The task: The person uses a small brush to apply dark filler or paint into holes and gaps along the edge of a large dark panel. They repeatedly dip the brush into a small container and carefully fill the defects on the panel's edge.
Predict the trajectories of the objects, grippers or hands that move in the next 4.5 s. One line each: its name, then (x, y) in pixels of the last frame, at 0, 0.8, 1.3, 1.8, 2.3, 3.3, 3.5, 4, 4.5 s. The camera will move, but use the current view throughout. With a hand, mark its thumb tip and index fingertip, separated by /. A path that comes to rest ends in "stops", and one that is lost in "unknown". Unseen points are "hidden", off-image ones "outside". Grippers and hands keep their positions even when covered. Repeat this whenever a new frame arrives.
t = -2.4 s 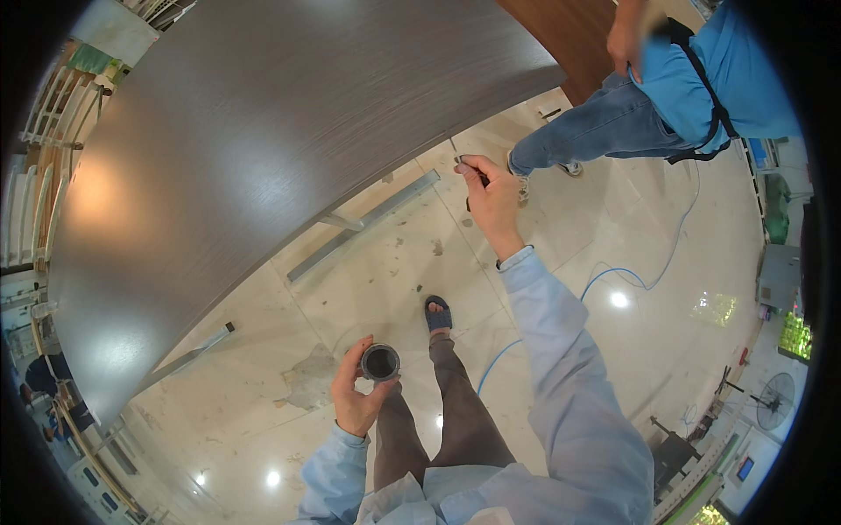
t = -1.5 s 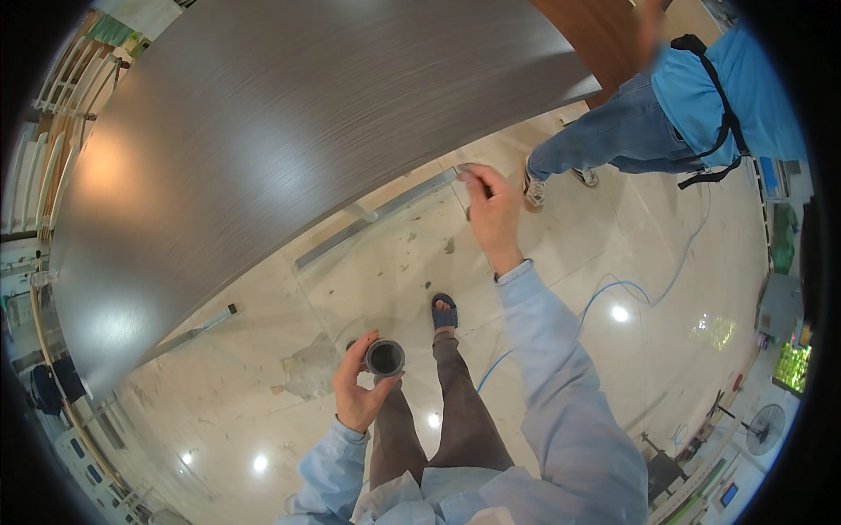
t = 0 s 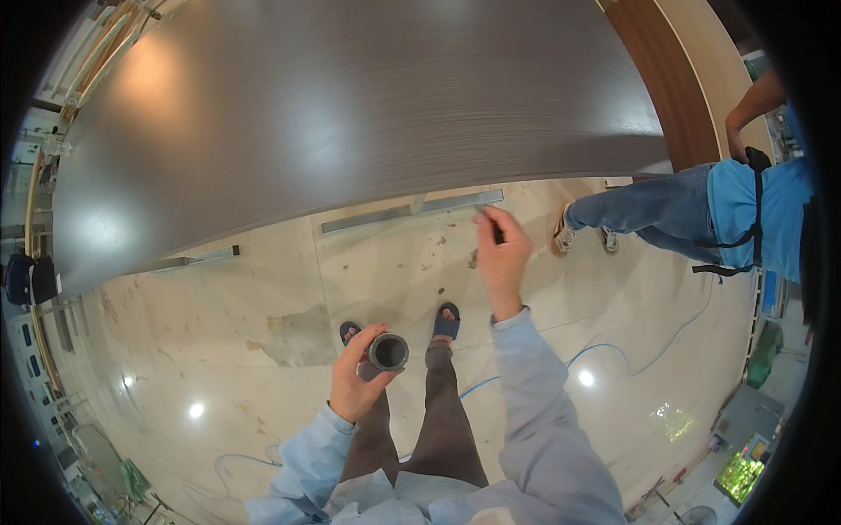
small jar of dark paint: (386, 352) (339, 350) (301, 359) (308, 353) (313, 343) (253, 345) (257, 345) (266, 344) (268, 342)
small dark-handled brush: (490, 220) (434, 213) (389, 225) (367, 230) (351, 227) (350, 234) (352, 235) (333, 241) (363, 240)
left hand: (400, 372)/(381, 329) (352, 367)/(331, 325) (313, 376)/(293, 338) (318, 373)/(300, 330) (324, 363)/(307, 320) (260, 364)/(248, 322) (264, 366)/(252, 324) (272, 364)/(260, 323) (276, 363)/(265, 319)
right hand: (478, 215)/(479, 211) (421, 214)/(423, 209) (373, 227)/(377, 219) (366, 225)/(366, 218) (350, 226)/(353, 220) (346, 230)/(348, 227) (346, 231)/(348, 229) (332, 237)/(336, 233) (349, 236)/(353, 233)

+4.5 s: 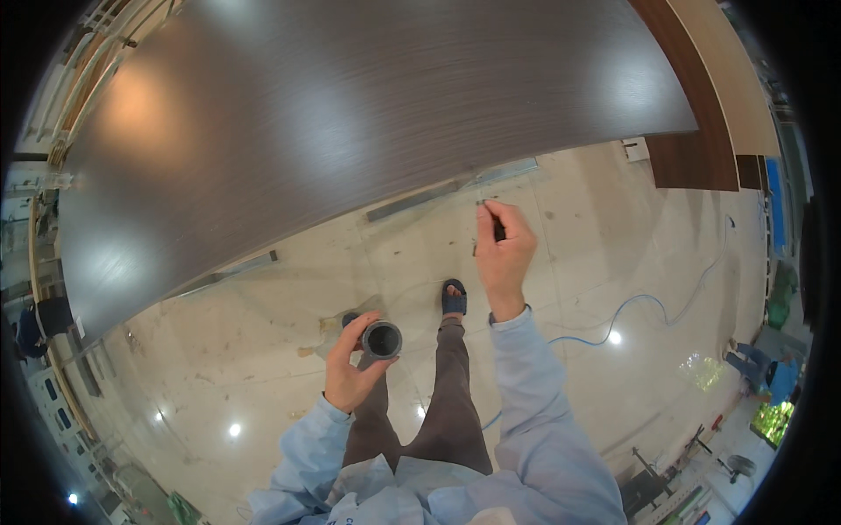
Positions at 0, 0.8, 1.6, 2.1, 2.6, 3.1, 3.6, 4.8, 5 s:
small jar of dark paint: (381, 340) (384, 338) (354, 350) (305, 361) (314, 369) (324, 375) (308, 373) (270, 374) (265, 375)
small dark-handled brush: (489, 213) (539, 191) (425, 223) (451, 210) (407, 227) (338, 248) (363, 238) (320, 256) (313, 261)
left hand: (393, 360)/(375, 316) (395, 358)/(376, 312) (368, 368)/(345, 329) (320, 378)/(297, 339) (327, 385)/(303, 346) (337, 392)/(313, 353) (319, 391)/(297, 354) (282, 390)/(262, 355) (277, 390)/(259, 355)
right hand: (474, 210)/(476, 207) (527, 192)/(526, 189) (422, 221)/(422, 218) (439, 207)/(438, 204) (393, 224)/(395, 223) (339, 245)/(342, 242) (353, 237)/(357, 236) (308, 251)/(313, 251) (301, 255)/(307, 254)

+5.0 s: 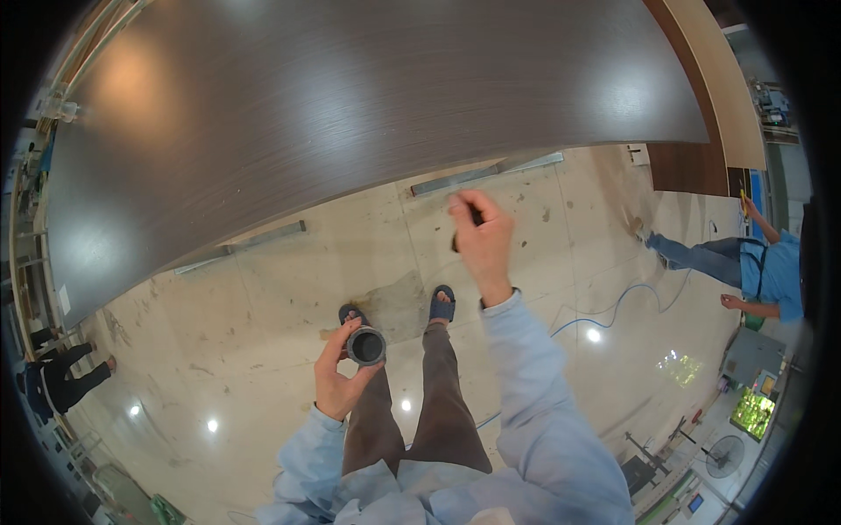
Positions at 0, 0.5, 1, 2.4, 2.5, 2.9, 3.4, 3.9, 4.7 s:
small jar of dark paint: (365, 346) (361, 346) (365, 346) (262, 381) (244, 390) (241, 432) (226, 409) (160, 387) (152, 392)
small dark-handled brush: (467, 205) (453, 200) (484, 194) (367, 390) (297, 435) (241, 461) (216, 440) (139, 432) (133, 443)
left hand: (381, 363)/(358, 322) (376, 363)/(351, 323) (380, 363)/(355, 323) (293, 399)/(236, 359) (277, 406)/(217, 371) (272, 438)/(211, 421) (261, 421)/(203, 395) (183, 405)/(142, 370) (178, 411)/(127, 371)
right hand: (455, 197)/(455, 198) (454, 195)/(460, 201) (462, 191)/(468, 197) (374, 398)/(374, 391) (316, 441)/(309, 445) (264, 463)/(254, 466) (235, 442)/(233, 445) (140, 432)/(138, 434) (131, 443)/(131, 445)

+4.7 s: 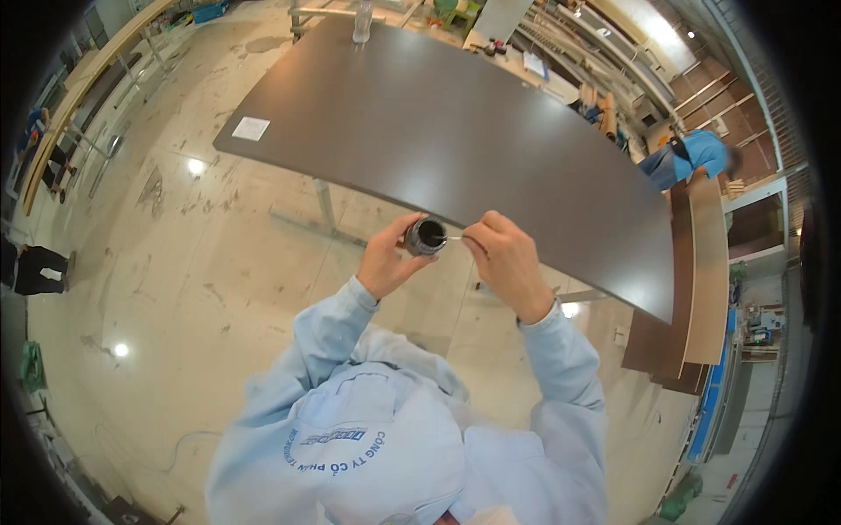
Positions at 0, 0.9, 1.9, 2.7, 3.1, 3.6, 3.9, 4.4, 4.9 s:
small jar of dark paint: (424, 238) (424, 237) (421, 273) (432, 315) (425, 314) (412, 311) (404, 311) (386, 305) (355, 293)
small dark-handled brush: (463, 238) (476, 238) (524, 290) (520, 269) (514, 267) (490, 261) (488, 261) (469, 250) (454, 242)
left hand: (428, 258)/(420, 215) (432, 260)/(424, 214) (423, 294)/(425, 258) (432, 331)/(436, 300) (426, 331)/(429, 300) (415, 327)/(415, 296) (407, 327)/(406, 295) (390, 320)/(389, 288) (357, 309)/(358, 277)
right hand: (473, 236)/(474, 236) (493, 238)/(491, 236) (521, 287)/(521, 286) (512, 266)/(514, 263) (505, 263)/(507, 261) (483, 256)/(484, 254) (479, 257)/(480, 256) (458, 247)/(460, 246) (443, 241)/(445, 239)

